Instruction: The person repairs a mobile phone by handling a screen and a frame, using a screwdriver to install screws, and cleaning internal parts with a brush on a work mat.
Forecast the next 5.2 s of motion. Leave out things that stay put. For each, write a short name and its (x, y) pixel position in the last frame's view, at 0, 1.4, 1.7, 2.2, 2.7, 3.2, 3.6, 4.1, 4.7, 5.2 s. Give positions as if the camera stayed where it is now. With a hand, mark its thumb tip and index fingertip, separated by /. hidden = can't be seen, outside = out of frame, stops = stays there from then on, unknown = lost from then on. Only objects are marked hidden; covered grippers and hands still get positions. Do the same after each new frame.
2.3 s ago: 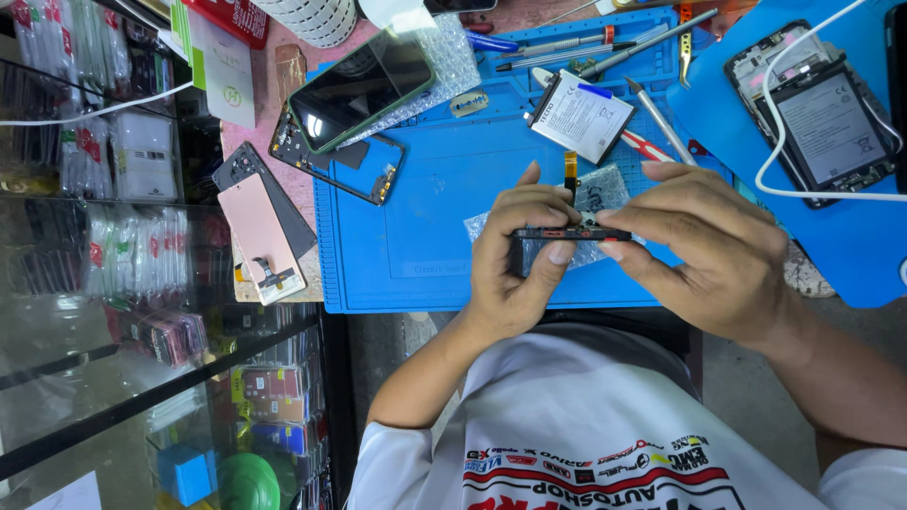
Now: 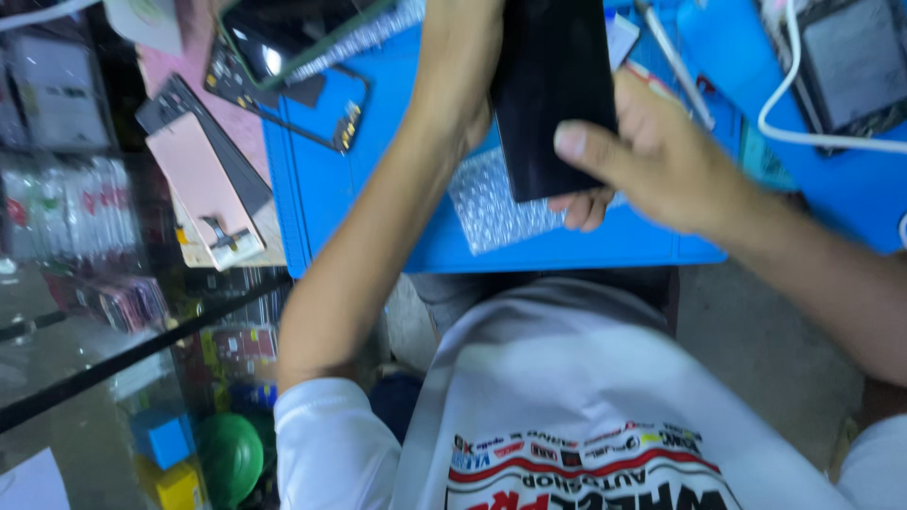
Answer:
black phone screen and frame assembly with flex cable: (553, 92) (581, 228) (581, 226) (580, 238) (584, 246) (588, 114) (711, 101) (756, 111) (623, 105) (673, 175)
left hand: outside (598, 251)/(608, 221) (596, 248)/(602, 219) (596, 266)/(601, 234) (592, 283)/(602, 248) (499, 32)/(522, 8) outside outside (650, 104)/outside (625, 182)/(640, 148)
right hand: (573, 140)/(551, 108) (619, 242)/(637, 219) (616, 246)/(637, 212) (625, 240)/(635, 229) (620, 253)/(637, 245) (639, 243)/(692, 131) (692, 277)/(791, 121) (763, 276)/(863, 104) (620, 251)/(673, 196) (684, 185)/(714, 154)

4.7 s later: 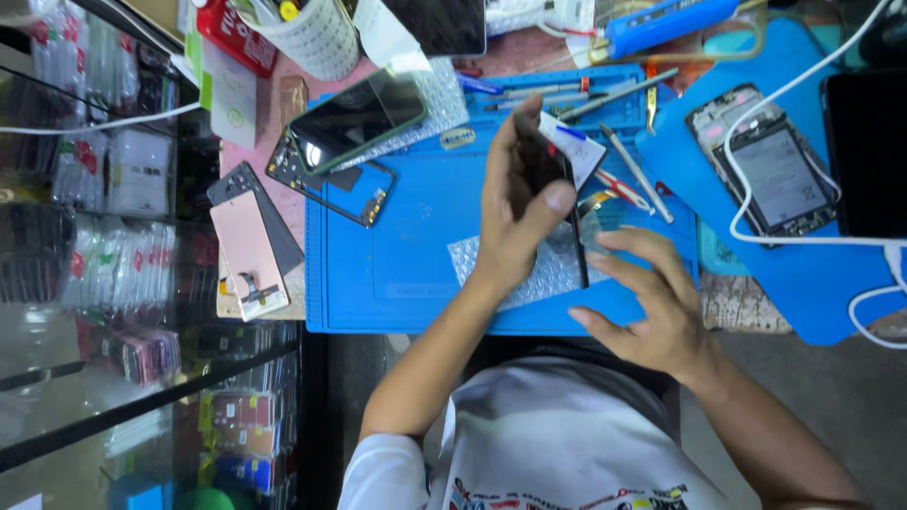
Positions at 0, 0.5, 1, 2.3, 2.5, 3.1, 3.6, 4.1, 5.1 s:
black phone screen and frame assembly with flex cable: (556, 191) (597, 240) (590, 242) (573, 237) (561, 232) (554, 227) (557, 226) (567, 232) (573, 238)
left hand: (567, 189)/(534, 111) (561, 243)/(571, 220) (560, 249)/(574, 227) (549, 256)/(552, 240) (535, 248)/(537, 236) unknown
right hand: (574, 303)/(601, 256) (612, 250)/(622, 225) (600, 257)/(610, 234) (584, 270)/(589, 230) (586, 262)/(582, 227) (583, 253)/(578, 221) (580, 252)/(574, 234) (596, 262)/(587, 242) (597, 261)/(601, 260)

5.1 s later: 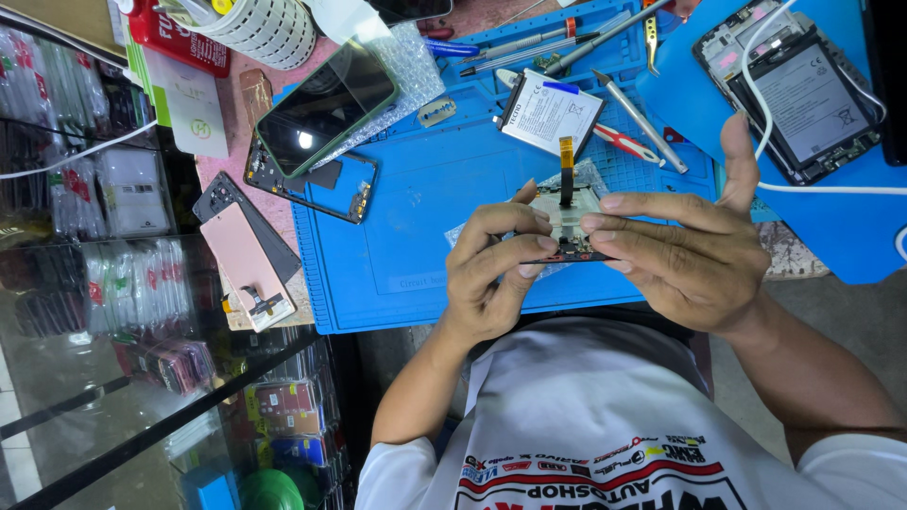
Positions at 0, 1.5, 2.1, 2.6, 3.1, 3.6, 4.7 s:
black phone screen and frame assembly with flex cable: (567, 231) (586, 230) (570, 230) (576, 227) (575, 229) (591, 223) (593, 229)
left hand: (546, 265)/(552, 247) (555, 267)/(571, 250) (555, 267)/(568, 253) (548, 265)/(557, 250) (550, 258)/(558, 241) (565, 242)/(561, 211) (578, 269)/(577, 235)
right hand: (596, 251)/(601, 251) (593, 270)/(603, 231) (588, 273)/(583, 256) (600, 272)/(587, 246) (603, 258)/(591, 238) (621, 234)/(621, 214) (658, 243)/(655, 185)

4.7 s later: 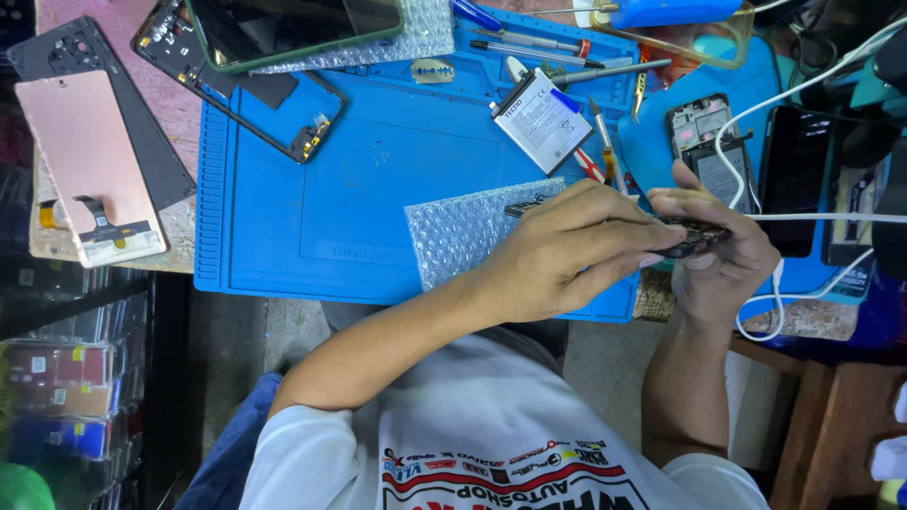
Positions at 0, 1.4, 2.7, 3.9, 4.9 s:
black phone screen and frame assembly with flex cable: (652, 231) (605, 209) (591, 236) (600, 240) (511, 250)
left hand: (649, 265)/(677, 233) (644, 306)/(626, 318) (584, 283)/(593, 246) (609, 296)/(627, 267) (466, 269)/(474, 239)
right hand: (697, 255)/(693, 204) (651, 243)/(650, 208) (599, 285)/(605, 247) (623, 291)/(623, 269) (558, 276)/(546, 252)

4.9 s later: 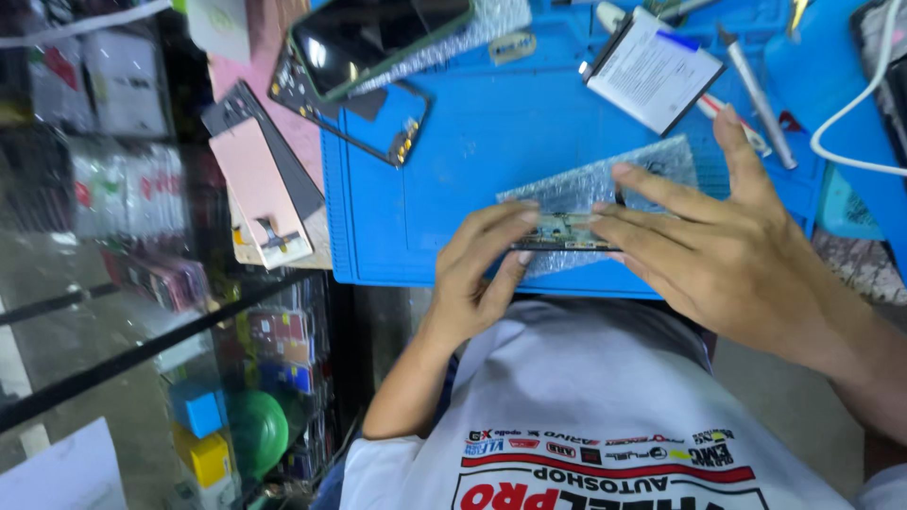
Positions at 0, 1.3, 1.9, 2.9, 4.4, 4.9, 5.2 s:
black phone screen and frame assembly with flex cable: (567, 232) (591, 237) (599, 233) (627, 244) (632, 238) (580, 205) (547, 200)
left hand: (521, 252)/(525, 222) (547, 260)/(549, 239) (545, 256)/(547, 237) (575, 261)/(588, 219) (611, 266)/(617, 244) (537, 213)/(550, 186) (550, 207)/(524, 167)
right hand: (621, 261)/(606, 235) (646, 258)/(635, 243) (656, 257)/(654, 235) (670, 279)/(683, 257) (657, 286)/(658, 260) (616, 236)/(619, 199) (587, 222)/(587, 186)

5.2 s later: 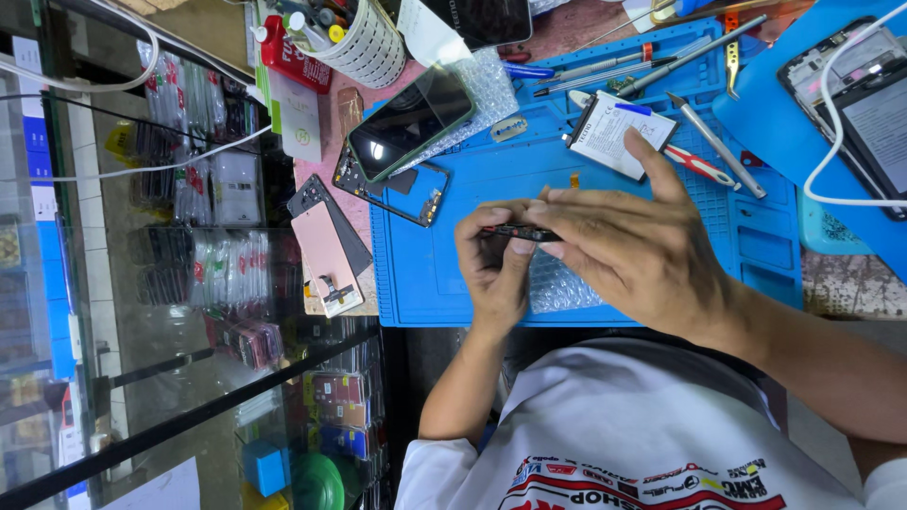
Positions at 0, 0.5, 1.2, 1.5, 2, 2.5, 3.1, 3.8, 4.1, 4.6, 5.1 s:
black phone screen and frame assembly with flex cable: (519, 234) (539, 228) (566, 221) (571, 204) (595, 201) (560, 214) (524, 188) (558, 166) (560, 169) (568, 165) (569, 181)
left hand: (527, 240)/(502, 211) (486, 225)/(478, 204) (471, 224)/(471, 208) (479, 208)/(474, 185) (602, 273)/(554, 170) (534, 249)/(590, 194) (519, 229)/(547, 163) (594, 228)/(566, 149) (597, 229)/(562, 150) (603, 231)/(564, 149) (590, 252)/(567, 153)
right hand: (551, 248)/(540, 217) (585, 259)/(582, 230) (636, 252)/(651, 184) (655, 215)/(667, 201) (698, 234)/(660, 152) (543, 231)/(591, 98) (548, 273)/(562, 226) (608, 241)/(607, 206) (610, 237)/(610, 207) (618, 239)/(617, 206) (613, 267)/(637, 189)

